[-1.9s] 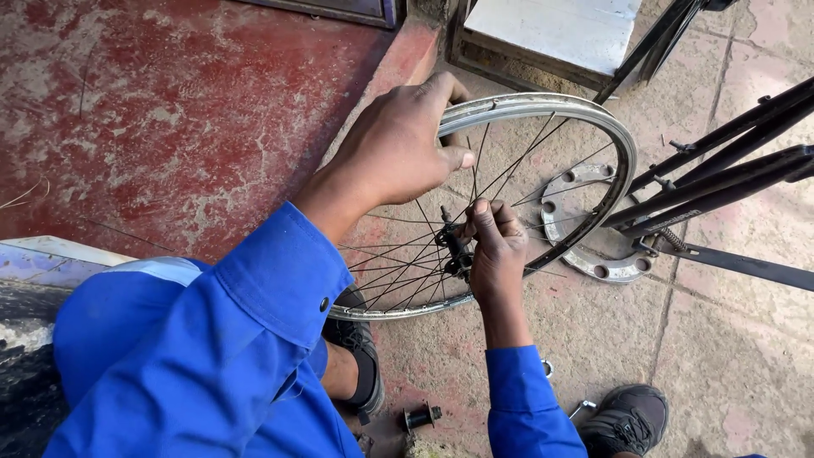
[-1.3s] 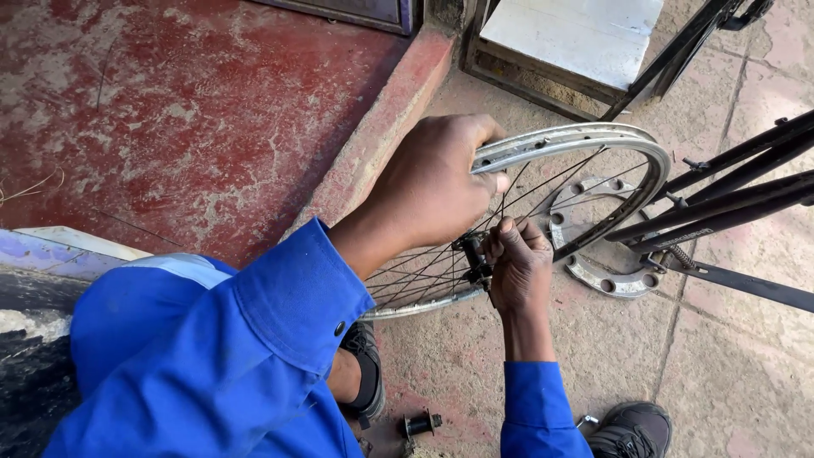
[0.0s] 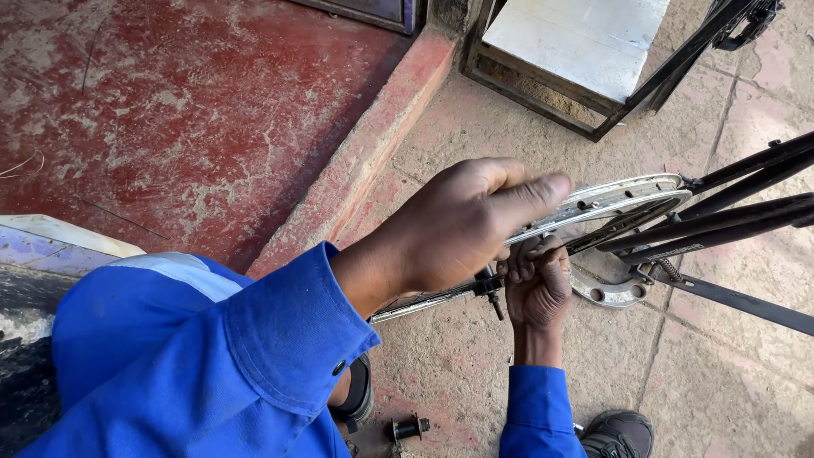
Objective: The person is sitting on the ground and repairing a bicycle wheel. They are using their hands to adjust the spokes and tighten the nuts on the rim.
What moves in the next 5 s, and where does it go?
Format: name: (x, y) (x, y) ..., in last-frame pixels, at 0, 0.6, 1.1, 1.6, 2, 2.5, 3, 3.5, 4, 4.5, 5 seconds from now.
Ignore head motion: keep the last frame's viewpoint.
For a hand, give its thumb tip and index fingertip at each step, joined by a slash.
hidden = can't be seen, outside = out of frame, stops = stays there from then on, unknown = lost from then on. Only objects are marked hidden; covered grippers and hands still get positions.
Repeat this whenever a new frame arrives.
spoked bicycle wheel with silver rim: (519, 249) (518, 271) (522, 264) (515, 257) (520, 260) (517, 258) (517, 261) (522, 266) (508, 281) (506, 277) (512, 274)
left hand: (552, 194)/(553, 206) (562, 228)/(596, 246) (543, 213)/(570, 214) (528, 210)/(554, 192) (508, 244)/(563, 206) (506, 226)/(525, 211) (519, 245)/(544, 222) (523, 254)/(540, 227) (531, 323)/(553, 285) (530, 307)/(530, 296) (525, 295)/(519, 298)
right hand: (550, 248)/(541, 258) (540, 257)/(542, 242) (518, 259)/(528, 246) (522, 258)/(526, 247) (532, 258)/(532, 253) (530, 257)/(536, 264) (528, 251)/(529, 240) (526, 258)/(529, 248) (529, 254)/(533, 252) (538, 250)/(539, 254) (560, 329)/(556, 329)

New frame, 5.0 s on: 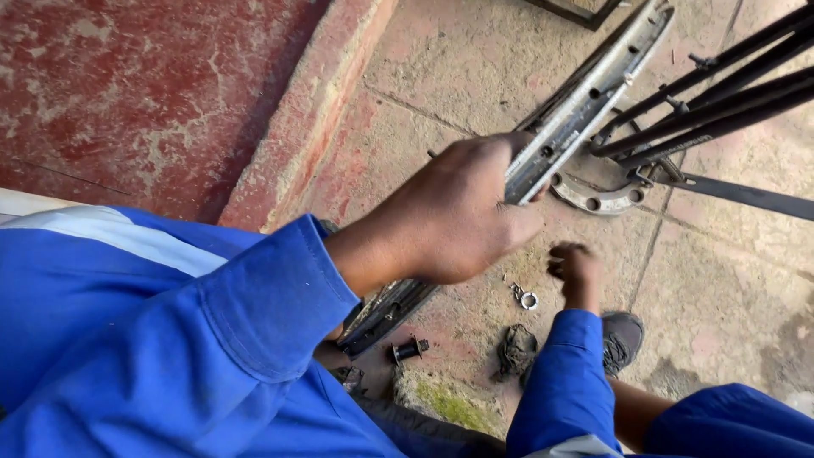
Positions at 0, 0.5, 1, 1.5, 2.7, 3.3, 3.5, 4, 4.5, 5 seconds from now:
spoked bicycle wheel with silver rim: (506, 184) (497, 189) (501, 194) (496, 214) (502, 246) stops
left hand: (522, 207)/(515, 211) (526, 213)/(521, 213) (550, 215)/(537, 213) (540, 227)/(526, 213) (561, 297)/(542, 222) (562, 299)/(550, 230) (562, 300)/(551, 236) (558, 297)/(551, 248) (550, 298)/(559, 262) (553, 299)/(558, 264)
right hand: (560, 244)/(557, 244) (510, 277)/(508, 278) (651, 136)/(644, 140) (682, 171)/(637, 180) (616, 271)/(605, 242) (603, 246)/(597, 247) (602, 246)/(599, 246) (578, 248)/(594, 240) (591, 246)/(605, 239) (612, 253)/(602, 240)

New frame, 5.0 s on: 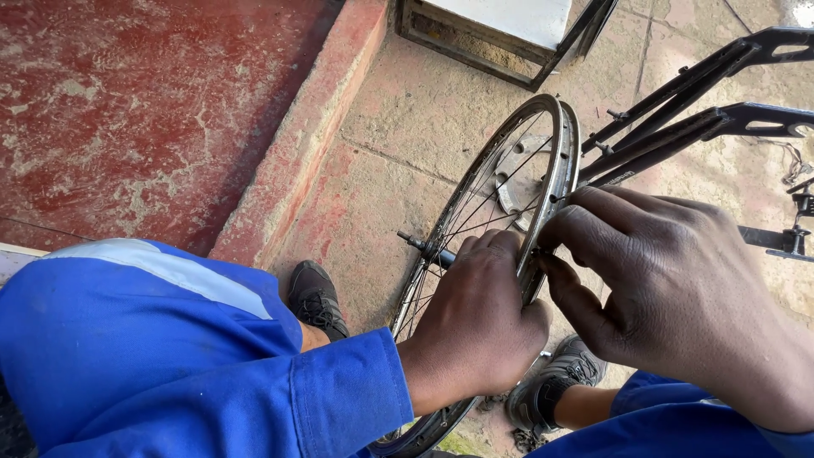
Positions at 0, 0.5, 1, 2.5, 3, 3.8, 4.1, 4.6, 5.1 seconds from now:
left hand: (528, 309)/(529, 281) (525, 310)/(533, 285) (526, 311)/(534, 285) (530, 317)/(535, 292) (529, 316)/(534, 288) (531, 315)/(532, 297) stops
right hand: (569, 267)/(560, 257) (561, 271)/(562, 267) (550, 264)/(566, 264) (556, 266)/(571, 262) (567, 270)/(567, 263) (547, 268)/(570, 257) (553, 269)/(569, 261) (570, 271)/(568, 266) (564, 272)/(572, 265)

